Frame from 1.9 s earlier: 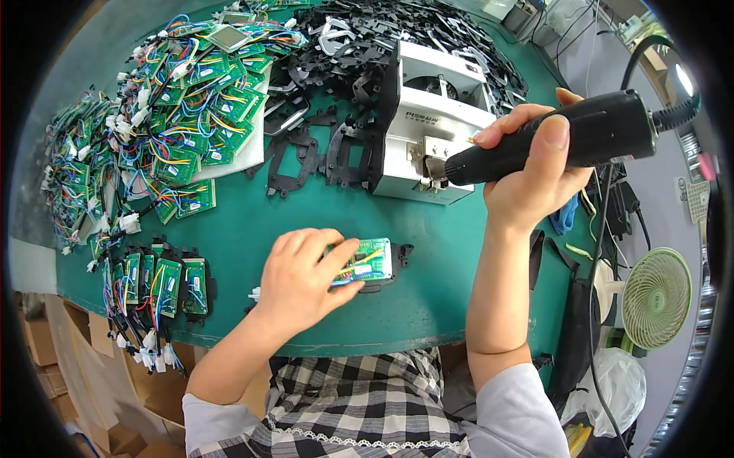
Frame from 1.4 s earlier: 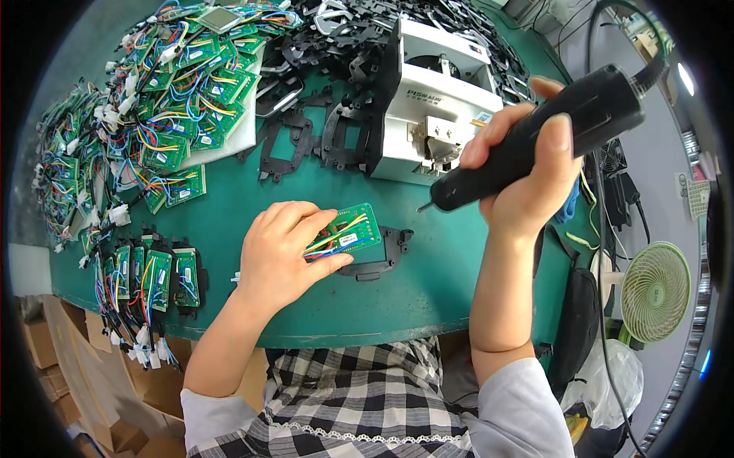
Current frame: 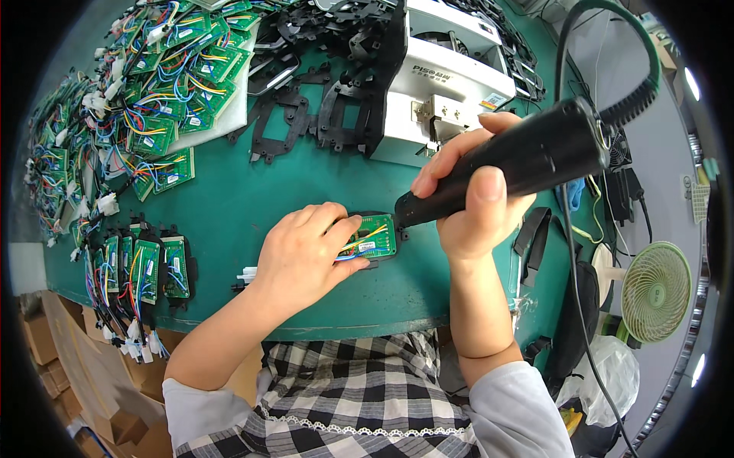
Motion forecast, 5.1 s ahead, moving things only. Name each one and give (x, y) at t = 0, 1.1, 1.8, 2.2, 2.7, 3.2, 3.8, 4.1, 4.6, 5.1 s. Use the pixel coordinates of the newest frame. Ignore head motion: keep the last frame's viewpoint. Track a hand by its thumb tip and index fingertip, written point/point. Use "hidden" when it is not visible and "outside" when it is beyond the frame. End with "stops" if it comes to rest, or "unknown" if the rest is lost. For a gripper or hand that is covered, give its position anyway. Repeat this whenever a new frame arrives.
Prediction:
black electric screwdriver: (505, 167) (576, 141) (578, 151) (517, 175) (525, 170) (572, 116) (438, 113) (422, 113) (587, 120) (529, 170)
green circuit board with wires: (364, 238) (363, 220) (369, 216) (370, 216) (369, 218) (378, 225) (375, 224) (368, 227) (378, 225) (379, 225)
black plastic bracket: (369, 240) (369, 223) (375, 219) (375, 220) (376, 222) (383, 229) (377, 231) (375, 239) (383, 229) (381, 230)
left hand: (359, 265)/(356, 223) (340, 257)/(332, 205) (348, 250)/(337, 204) (348, 249)/(338, 204) (348, 250)/(341, 204) (351, 254)/(348, 220) (354, 253)/(352, 221) (351, 250)/(348, 220) (356, 248)/(347, 221) (348, 232)/(347, 220)
right hand: (491, 173)/(482, 113) (626, 134)/(590, 69) (615, 128)/(590, 74) (520, 165)/(516, 114) (545, 152)/(533, 108) (611, 94)/(584, 51) (399, 113)/(412, 59) (344, 175)/(375, 80) (645, 111)/(606, 56) (600, 166)/(535, 81)

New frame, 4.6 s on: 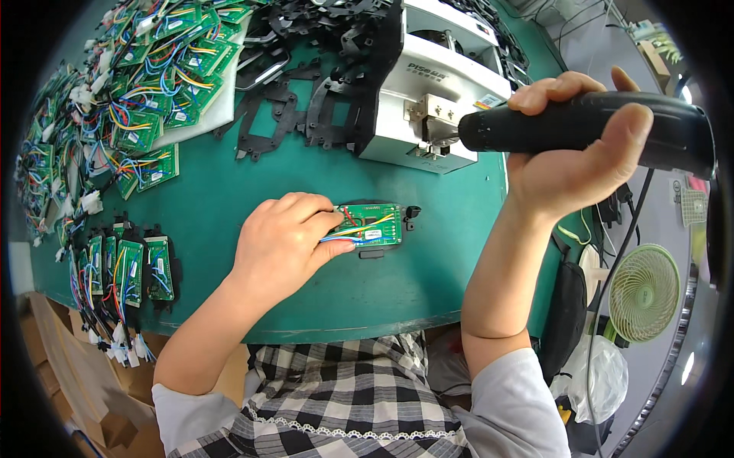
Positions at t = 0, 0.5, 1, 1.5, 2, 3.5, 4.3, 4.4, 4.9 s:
black electric screwdriver: (585, 126) (526, 175) (447, 184) (473, 180) (529, 180) (522, 183) (531, 185) (526, 184) (524, 184)
green circuit board with wires: (367, 226) (370, 225) (356, 220) (365, 224) (90, 226) (98, 260) stops
black plastic bracket: (372, 230) (372, 230) (370, 246) (369, 234) (94, 227) (101, 259) stops
green circuit board with wires: (138, 133) (138, 133) (138, 133) (138, 133) (138, 133) (138, 133) (138, 133) (138, 133) (127, 120)
bunch of shiny black brackets: hidden hidden hidden hidden outside outside (313, 37) stops
left hand: (344, 248)/(335, 221) (335, 232)/(334, 220) (333, 233)/(331, 221) (334, 241)/(334, 219) (97, 253)/(72, 244) outside (331, 228)/(324, 209) (329, 227)/(323, 200) (126, 141)/(130, 88)
right hand: (645, 121)/(606, 63) (599, 174)/(535, 84) (434, 215)/(433, 107) (541, 163)/(489, 102) (584, 162)/(552, 125) (564, 173)/(541, 136) (575, 172)/(551, 138) (568, 171)/(545, 138) (568, 168)/(544, 137)

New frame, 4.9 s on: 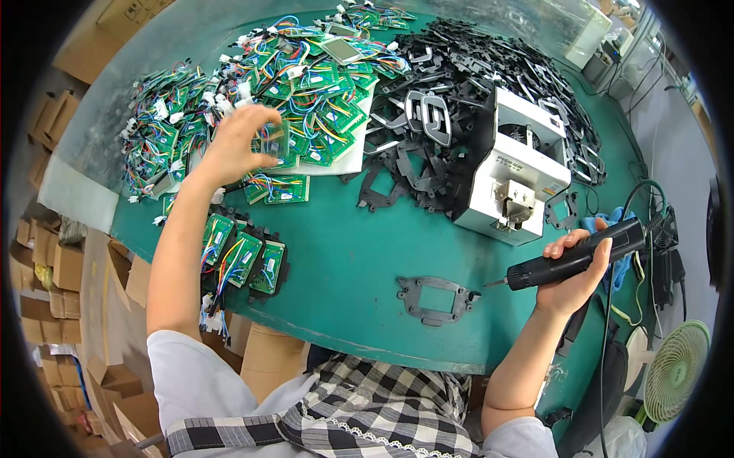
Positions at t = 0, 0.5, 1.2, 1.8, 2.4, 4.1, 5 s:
black electric screwdriver: (576, 258) (577, 258) (616, 204) (603, 199) (570, 243) (581, 232) (547, 268)
black plastic bracket: (437, 300) (437, 300) (437, 300) (437, 300) (438, 285) (444, 274) (442, 274)
green circuit board with wires: (270, 142) (444, 301) (440, 276) (428, 254) (434, 281) (441, 269) (441, 269)
left hand: (263, 157)/(276, 117) (422, 320)/(446, 285) (417, 299)/(430, 263) (409, 279)/(408, 243) (417, 302)/(422, 273) (418, 296)/(419, 253) (416, 293)/(420, 252)
right hand: (610, 243)/(596, 218) (610, 241)/(597, 218) (633, 184)/(632, 151) (606, 179)/(608, 143) (589, 238)/(583, 196) (602, 217)/(591, 182) (544, 281)/(550, 219)

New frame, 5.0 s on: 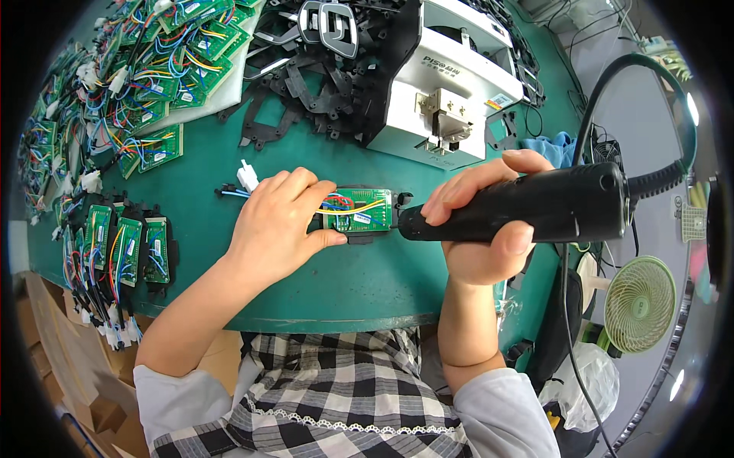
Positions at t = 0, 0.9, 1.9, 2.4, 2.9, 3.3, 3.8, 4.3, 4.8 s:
black electric screwdriver: (516, 208) (584, 122) (455, 113) (590, 127) (508, 163) (447, 161) (429, 171) (459, 161) (544, 171)
black plastic bracket: (361, 214) (373, 217) (372, 224) (374, 218) (374, 219) (376, 225) (375, 229) (379, 226) (327, 197)
green circuit board with wires: (358, 211) (368, 214) (372, 216) (369, 215) (372, 212) (376, 213) (372, 214) (380, 216) (326, 191)
left hand: (333, 242)/(328, 191) (340, 237)/(337, 204) (343, 236)/(340, 208) (343, 220)/(336, 207) (344, 211)/(338, 204) (341, 211)/(337, 204) (343, 208)/(336, 201) (348, 215)/(346, 192) (276, 217)/(249, 186)
right hand: (521, 231)/(510, 139) (629, 96)/(601, 61) (417, 125)/(418, 63) (646, 122)/(609, 68) (584, 158)/(511, 71) (448, 170)/(432, 87) (389, 227)/(394, 103) (513, 162)/(465, 83) (611, 161)/(577, 123)

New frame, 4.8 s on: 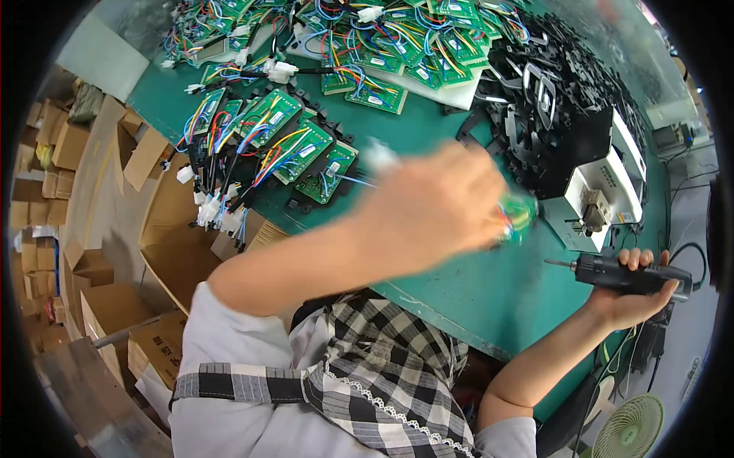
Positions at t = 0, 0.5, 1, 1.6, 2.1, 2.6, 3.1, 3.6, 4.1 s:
black electric screwdriver: (631, 276) (623, 274) (622, 287) (621, 286) (622, 289) (619, 287) (620, 286) (619, 286) (672, 271)
black plastic bracket: (505, 220) (405, 183) (297, 153) stops
green circuit board with wires: (505, 215) (401, 179) (291, 151) stops
black plastic bracket: (518, 134) (518, 134) (565, 149) (522, 257) stops
green circuit board with wires: hidden (430, 47) (430, 47) (395, 39) (588, 120) (505, 253) (506, 260) (514, 266) (529, 237)
left hand: (473, 213)/(473, 178) (366, 96)/(368, 68) (521, 160)/(536, 150) (360, 45)/(394, 22) (493, 132)/(522, 94) (473, 277)/(497, 237) (476, 285)/(498, 247) (488, 284)/(504, 248) (477, 253)/(490, 217)
right hand: (673, 283)/(662, 250) (659, 276)/(649, 251) (656, 292)/(648, 266) (656, 291)/(648, 265) (656, 289)/(648, 265) (654, 289)/(646, 265) (653, 285)/(644, 262) (653, 288)/(646, 264) (695, 275)/(693, 242)

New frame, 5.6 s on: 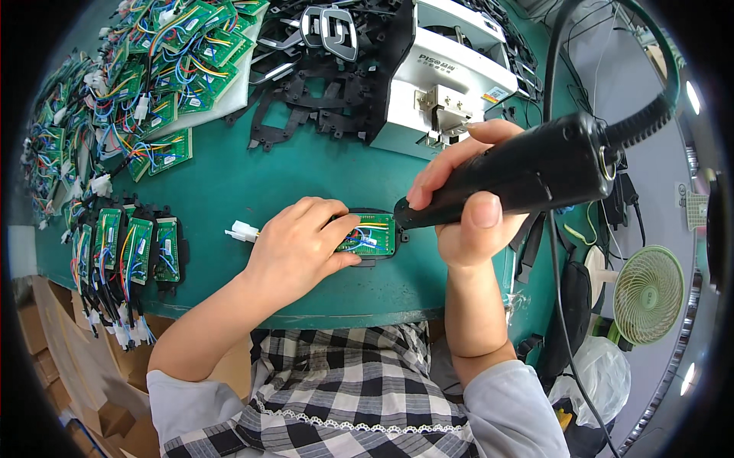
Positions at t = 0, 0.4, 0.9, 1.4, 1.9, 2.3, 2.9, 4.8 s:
black electric screwdriver: (505, 175) (594, 127) (546, 167) (518, 203) (594, 145) (574, 105) (452, 114) (454, 173)
black plastic bracket: (368, 237) (376, 229) (372, 222) (374, 223) (382, 221) (378, 220) (367, 226) (360, 239)
green circuit board with wires: (362, 235) (368, 230) (367, 221) (369, 221) (374, 221) (374, 221) (375, 222) (367, 222)
left hand: (350, 261)/(354, 221) (353, 259)/(346, 204) (355, 251)/(343, 202) (354, 251)/(342, 202) (352, 251)/(346, 206) (352, 253)/(347, 214) (353, 252)/(349, 221) (342, 229)/(344, 218)
right hand: (487, 203)/(480, 119) (646, 118)/(612, 68) (595, 161)/(552, 90) (522, 221)/(506, 142) (654, 144)/(613, 91) (601, 67)/(572, 41) (417, 111)/(427, 63) (448, 193)/(435, 101)

